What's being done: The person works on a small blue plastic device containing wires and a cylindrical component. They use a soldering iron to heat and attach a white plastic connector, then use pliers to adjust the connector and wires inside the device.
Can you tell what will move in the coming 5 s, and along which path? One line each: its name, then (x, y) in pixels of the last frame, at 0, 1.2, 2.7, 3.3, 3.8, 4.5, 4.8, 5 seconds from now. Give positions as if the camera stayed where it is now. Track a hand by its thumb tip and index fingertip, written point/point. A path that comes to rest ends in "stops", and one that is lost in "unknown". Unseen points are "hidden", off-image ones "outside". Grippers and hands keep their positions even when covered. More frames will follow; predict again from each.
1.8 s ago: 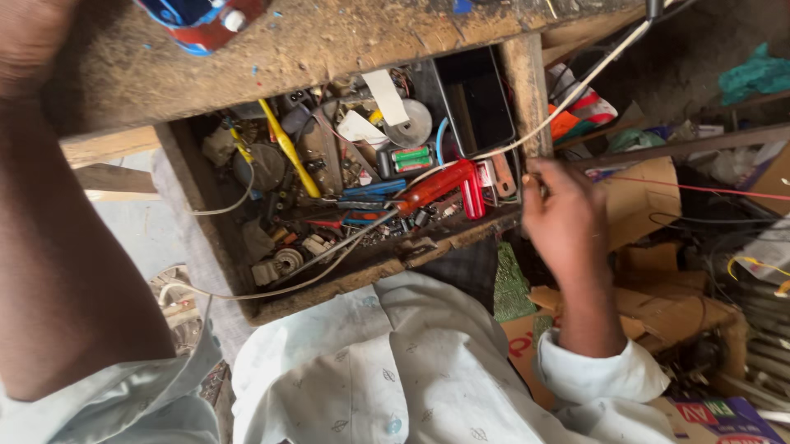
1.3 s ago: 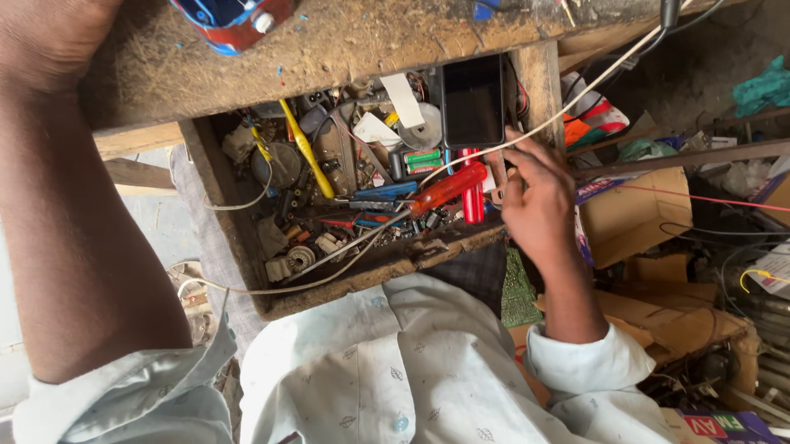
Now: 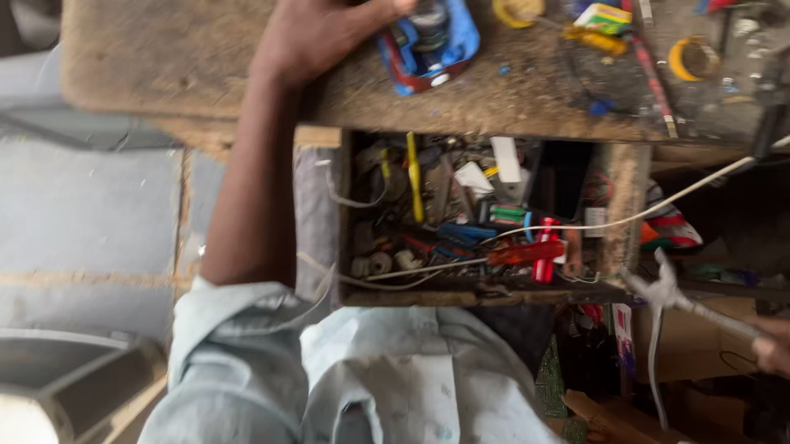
small blue plastic device: (427, 39) (491, 60) (510, 57) stops
metal pliers: hidden (562, 239) (538, 183) stops
pink cylindrical battery: hidden (482, 25) (499, 27) (503, 28) (502, 29) (500, 26) stops
left hand: (404, 19)/(396, 10) (544, 333)/(530, 298) (525, 97)/outside (519, 99)/outside (518, 104)/outside (519, 100)/outside (518, 96)/outside (518, 96)/outside

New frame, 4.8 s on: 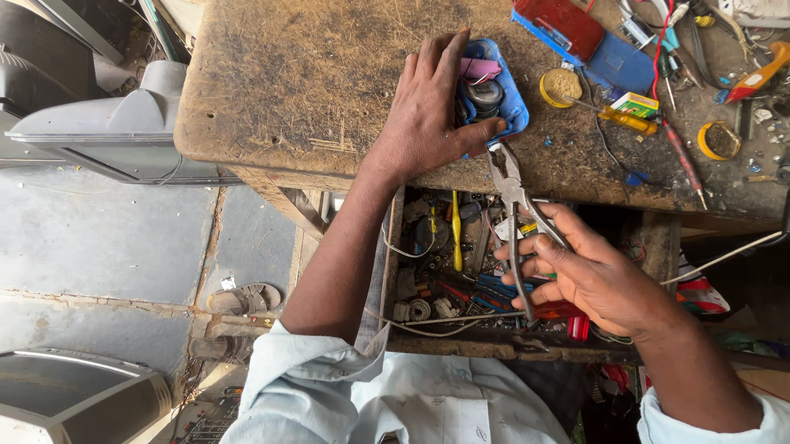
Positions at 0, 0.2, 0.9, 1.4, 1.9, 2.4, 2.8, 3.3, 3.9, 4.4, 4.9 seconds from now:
small blue plastic device: (490, 94) (488, 94) (483, 98) (486, 98) (486, 99) (486, 101) (484, 115) (475, 138) (480, 117) (481, 106) (487, 112)
metal pliers: (516, 207) (516, 210) (518, 224) (513, 216) (513, 214) (513, 215) (577, 313) (683, 392) (645, 325) hidden hidden
pink cylindrical battery: (480, 68) (478, 69) (477, 73) (477, 73) (478, 73) (478, 76) (479, 92) (480, 90) (480, 87) (478, 79) (483, 82)
left hand: (498, 130)/(458, 28) (498, 130)/(457, 25) (478, 149)/(466, 22) (476, 156)/(463, 23) (483, 152)/(449, 25) (480, 152)/(449, 28) (482, 158)/(474, 78) (475, 166)/(475, 112) (475, 165)/(463, 58) (468, 167)/(468, 27) (478, 175)/(472, 30)
right hand: (545, 239)/(520, 209) (547, 249)/(524, 215) (558, 263)/(515, 232) (553, 252)/(509, 220) (549, 245)/(509, 220) (544, 243)/(507, 217) (634, 373)/(596, 316) (683, 423)/(698, 387) (641, 328)/(665, 314) (508, 178)/(525, 144) (490, 170)/(502, 151)

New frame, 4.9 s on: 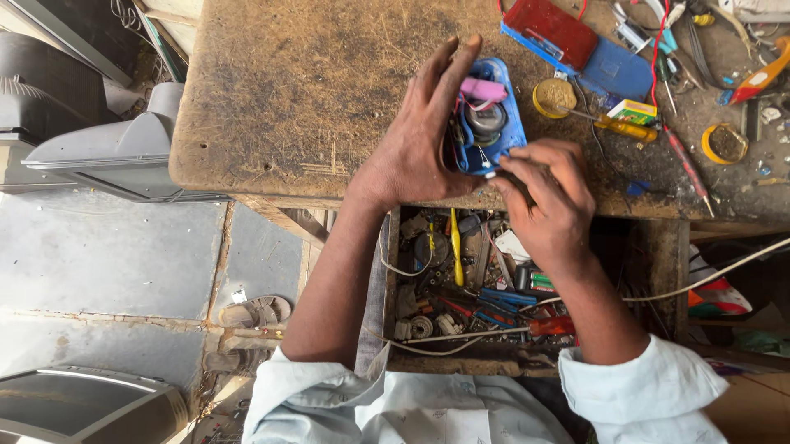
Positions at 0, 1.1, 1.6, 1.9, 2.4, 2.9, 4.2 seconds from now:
pink cylindrical battery: (483, 90) (499, 96) (497, 95) (498, 97) (498, 95) (498, 97) (483, 93)
left hand: (482, 183)/(469, 38) (485, 176)/(452, 46) (482, 172)/(447, 46) (481, 172)/(448, 46) (480, 171)/(447, 47) (480, 169)/(445, 44) (469, 148)/(436, 34)
right hand: (495, 178)/(506, 159) (494, 190)/(499, 182) (509, 192)/(499, 175) (513, 192)/(500, 176) (506, 194)/(501, 177) (495, 191)/(505, 183) (492, 189)/(514, 170)

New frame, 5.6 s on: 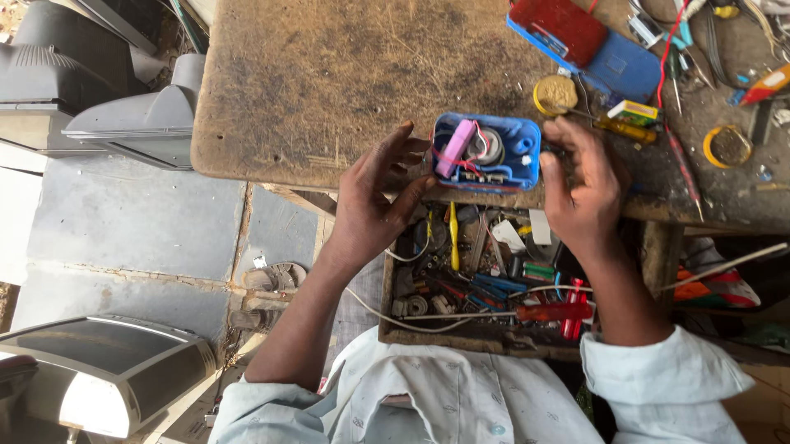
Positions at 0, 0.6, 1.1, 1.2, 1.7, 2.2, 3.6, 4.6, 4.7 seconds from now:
small blue plastic device: (486, 154) (491, 161) (492, 162) (494, 162) (489, 164) (492, 171) stops
pink cylindrical battery: (456, 147) (458, 152) (463, 155) (466, 158) (468, 170) (459, 164) (462, 170) stops
left hand: (430, 182)/(410, 123) (437, 181)/(406, 92) (455, 203)/(431, 73) (457, 202)/(430, 73) (454, 201)/(425, 69) (454, 196)/(452, 111) (451, 194)/(461, 143) (442, 199)/(473, 137) (441, 202)/(476, 143)
right hand: (549, 153)/(559, 120) (544, 156)/(557, 128) (495, 129)/(468, 117) (493, 138)/(465, 122) (498, 137)/(468, 126) (475, 135)/(464, 122) (521, 171)/(490, 139) stops

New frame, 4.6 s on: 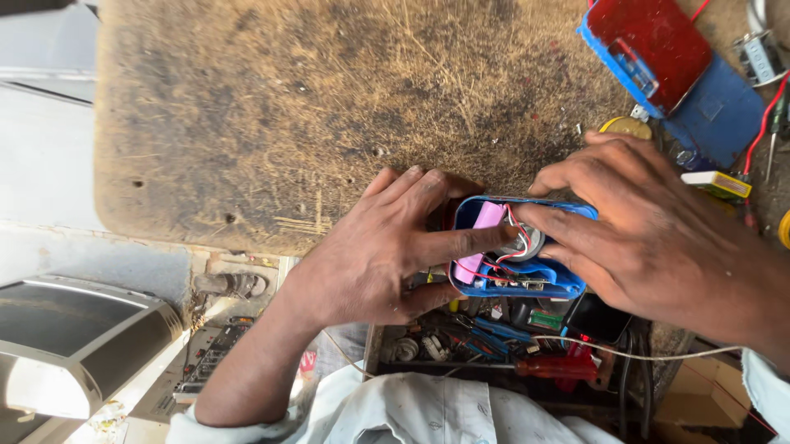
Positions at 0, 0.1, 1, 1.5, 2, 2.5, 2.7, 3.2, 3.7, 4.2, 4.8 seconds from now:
small blue plastic device: (518, 248) (519, 246) (520, 244) (515, 249) (514, 248) (517, 247) (522, 269) (536, 279) stops
pink cylindrical battery: (479, 241) (482, 247) (482, 251) (473, 234) (479, 233) (482, 272) (486, 349) (501, 421) stops
left hand: (449, 297)/(507, 238) (446, 296)/(509, 242) (453, 296)/(499, 246) (450, 286)/(495, 239) (452, 286)/(500, 238) (450, 299)/(509, 253) (455, 318)/(504, 244) (438, 279)/(455, 233) (426, 256)/(443, 232) (428, 270)/(443, 220) (449, 259)/(485, 242)
right hand: (555, 263)/(527, 216) (552, 262)/(527, 215) (558, 258)/(511, 215) (566, 237)/(519, 219) (562, 252)/(517, 224) (555, 261)/(519, 240) (571, 290)/(548, 246) (700, 402)/(725, 387) (658, 406)/(676, 397) (625, 397)/(642, 388) (622, 403)/(637, 393)

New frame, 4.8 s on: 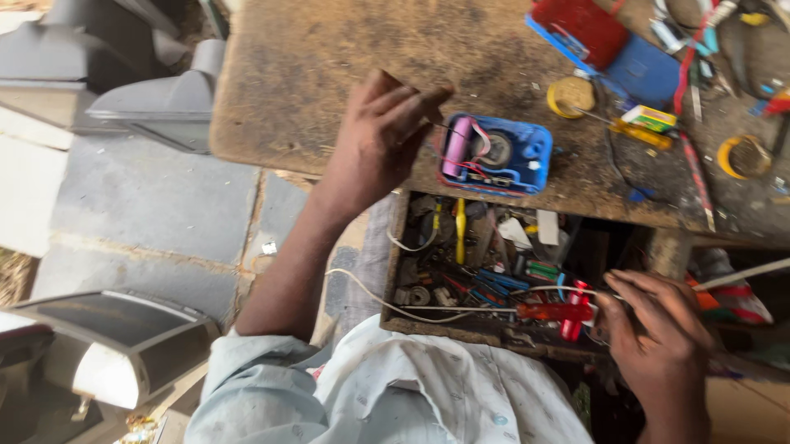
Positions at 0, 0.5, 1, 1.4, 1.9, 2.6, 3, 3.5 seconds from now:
left hand: (432, 125)/(448, 85) (493, 116)/(495, 71) (505, 109)/(522, 57) (509, 108)/(526, 76) (511, 114)/(523, 97) (531, 136)/(539, 120) (529, 125)/(530, 114) (527, 119)/(527, 107)
right hand: (606, 294)/(615, 278) (592, 300)/(601, 282) (592, 298)/(600, 281) (593, 261)/(608, 242) (550, 152)/(571, 126) (546, 143)/(550, 132) (566, 120)/(609, 91) (550, 111)/(600, 89)

